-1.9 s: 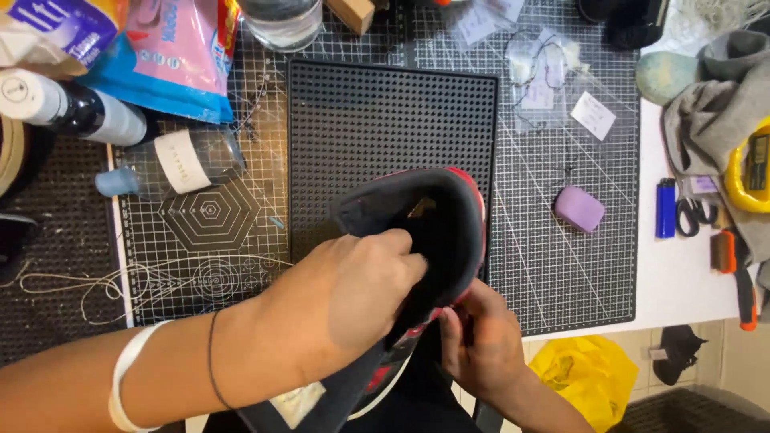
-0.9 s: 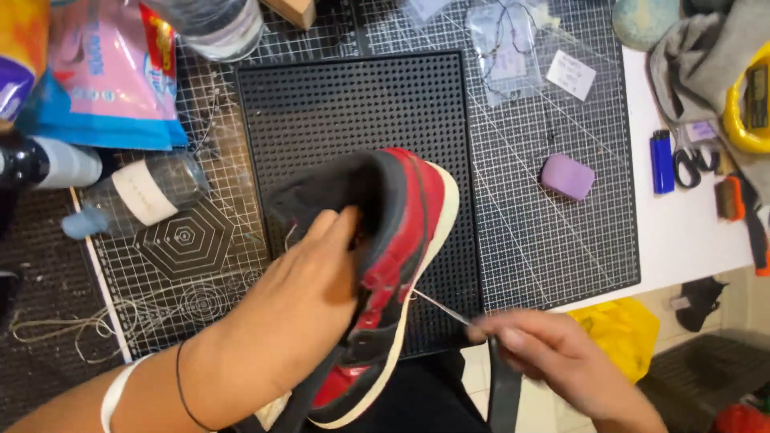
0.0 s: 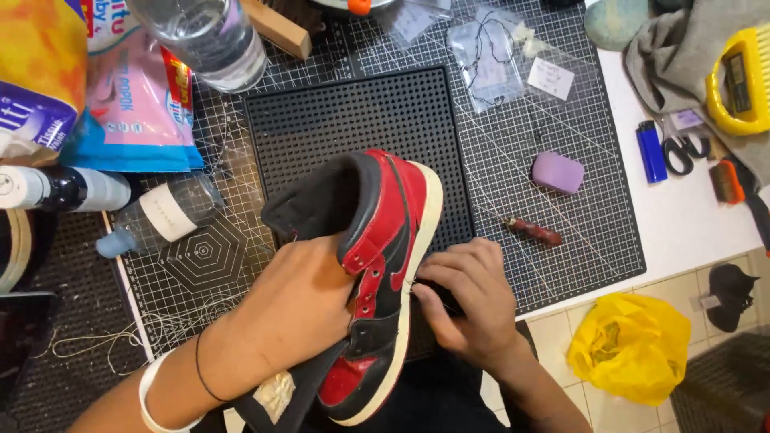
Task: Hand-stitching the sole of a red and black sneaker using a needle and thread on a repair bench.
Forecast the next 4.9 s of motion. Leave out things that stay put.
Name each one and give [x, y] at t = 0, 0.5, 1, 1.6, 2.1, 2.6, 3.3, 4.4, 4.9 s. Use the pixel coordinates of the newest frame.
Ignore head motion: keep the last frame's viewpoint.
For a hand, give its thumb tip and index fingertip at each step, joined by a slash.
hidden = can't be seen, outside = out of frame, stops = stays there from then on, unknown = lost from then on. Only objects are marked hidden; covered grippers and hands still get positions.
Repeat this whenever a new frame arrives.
red and black high-top sneaker: [373, 283] [371, 278] [374, 281] [380, 286] [376, 294] [362, 290] [320, 272] [311, 274] [297, 285]
white stitching thread: [416, 283] [435, 297] [414, 277] [420, 273] [457, 301] [454, 317] [385, 292] hidden [409, 266]
left hand: [379, 279]/[364, 282] [370, 275]/[360, 279] [380, 280]/[375, 273] [355, 287]/[371, 277] [362, 287]/[370, 291] [369, 282]/[347, 281] [316, 218]/[325, 225] [323, 263]/[331, 249] [279, 231]/[284, 233]
right hand: [418, 282]/[422, 273] [457, 277]/[452, 281] [412, 279]/[417, 276] [421, 278]/[419, 286] [512, 310]/[503, 312] [550, 358]/[548, 371] [419, 315]/[409, 316] unknown

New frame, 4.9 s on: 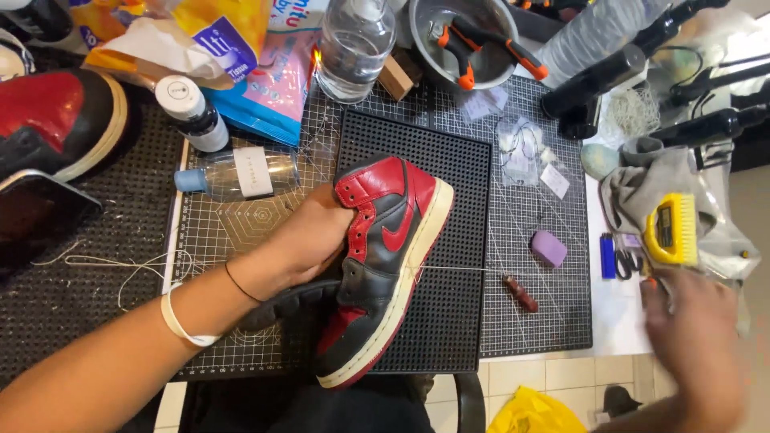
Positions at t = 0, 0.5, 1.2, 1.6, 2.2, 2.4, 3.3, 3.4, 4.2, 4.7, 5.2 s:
red and black high-top sneaker: [379, 262] [386, 263] [391, 251] [389, 241] [392, 238] [406, 243] [454, 270] [459, 271] [475, 267] stops
white stitching thread: [481, 269] [450, 281] [470, 249] [483, 154] [468, 229] [462, 260] [377, 207] [389, 237] [335, 225] stops
left hand: [379, 214]/[387, 215] [388, 260]/[382, 263] [381, 208]/[390, 204] [401, 230]/[411, 221] [404, 247]/[399, 246] [380, 253]/[374, 250] [318, 144]/[310, 135] [352, 230]/[343, 198] [437, 279]/[432, 287] [439, 268]/[445, 271] [448, 272]/[455, 279]
right hand: [657, 288]/[656, 271] [479, 277]/[468, 281] [671, 187]/[652, 181] [435, 256]/[423, 186] [429, 258]/[429, 189] [444, 259]/[444, 186] [517, 329]/[501, 331] [516, 317]/[501, 322] [524, 325]/[501, 316] [507, 324]/[494, 317] [500, 328]/[490, 326]

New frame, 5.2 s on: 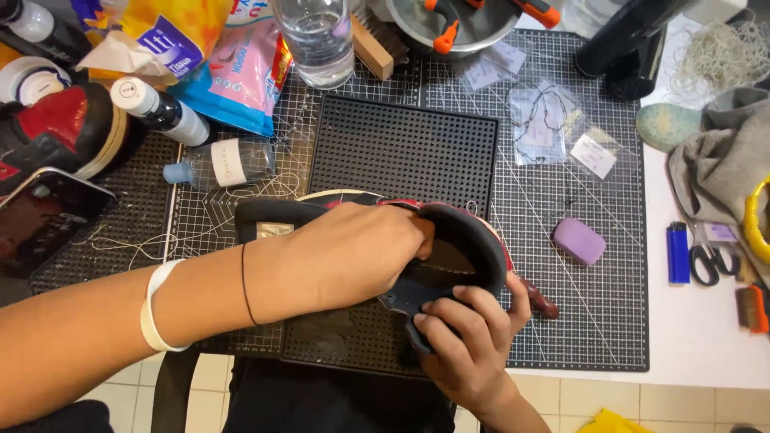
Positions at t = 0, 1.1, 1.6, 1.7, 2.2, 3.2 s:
red and black high-top sneaker: [415, 250] [391, 252] [387, 251] [388, 249] [409, 254] [454, 222]
white stitching thread: [247, 198] [283, 200] [385, 275] [374, 267] hidden hidden
left hand: [394, 256]/[402, 264] [406, 278]/[383, 291] [372, 269]/[304, 272] [355, 272]/[281, 260] [325, 269]/[206, 293] [404, 122]/[389, 130]
right hand: [431, 323]/[423, 319] [401, 336]/[388, 335] [403, 340]/[382, 325] [400, 335]/[381, 323] [395, 329]/[378, 318] [408, 343]/[388, 312]

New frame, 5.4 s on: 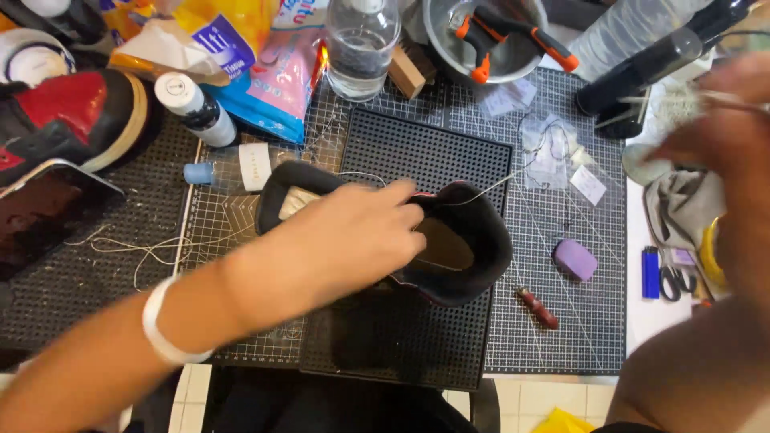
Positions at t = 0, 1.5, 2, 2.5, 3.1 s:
red and black high-top sneaker: [415, 235] [385, 247] [390, 224] [384, 219] [386, 206]
white stitching thread: [505, 178] [380, 223] [375, 232] [395, 211] [397, 205]
left hand: [396, 246]/[392, 253] [392, 251]/[356, 243] [377, 227]/[344, 233] [386, 281]/[401, 190] [398, 255]/[403, 180]
right hand: [693, 118]/[674, 152] [408, 263]/[410, 273] [378, 259]/[373, 255] [381, 219]/[419, 249] [386, 223]/[414, 251]

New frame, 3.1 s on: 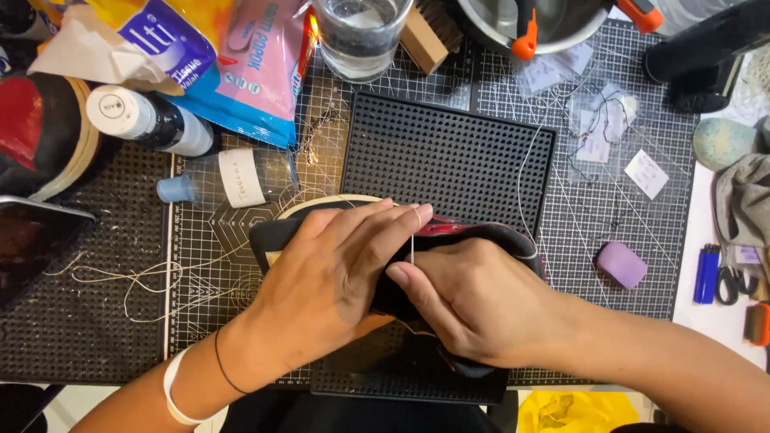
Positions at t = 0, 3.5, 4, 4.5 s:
red and black high-top sneaker: [397, 274] [399, 308] stops
black-handled scissors: [735, 279] outside [687, 327] [657, 314]
right hand: [399, 278]/[434, 307] outside outside/[727, 332] outside/[760, 310]

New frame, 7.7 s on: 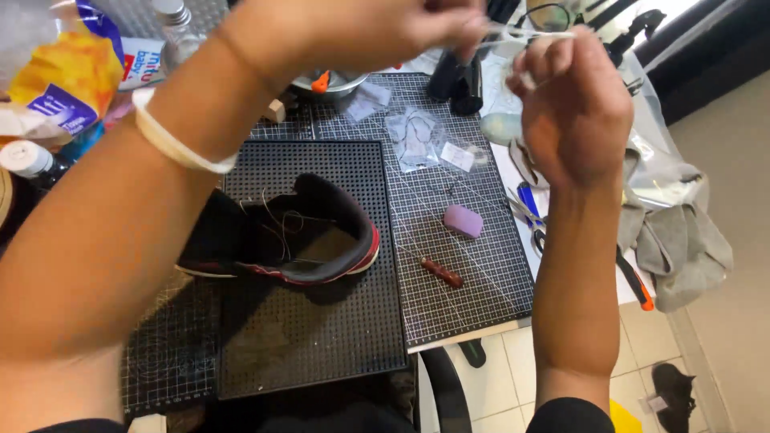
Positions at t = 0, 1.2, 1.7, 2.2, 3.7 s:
red and black high-top sneaker: [283, 238] [283, 238] [283, 238] [283, 238] [295, 212]
white stitching thread: [517, 34] [410, 112] [401, 92] [365, 77] [365, 77]
right hand: [583, 38]/[564, 73] [405, 117]/[401, 96] [419, 81]/[405, 76] [393, 93]/[394, 76] [256, 223]/[257, 217]

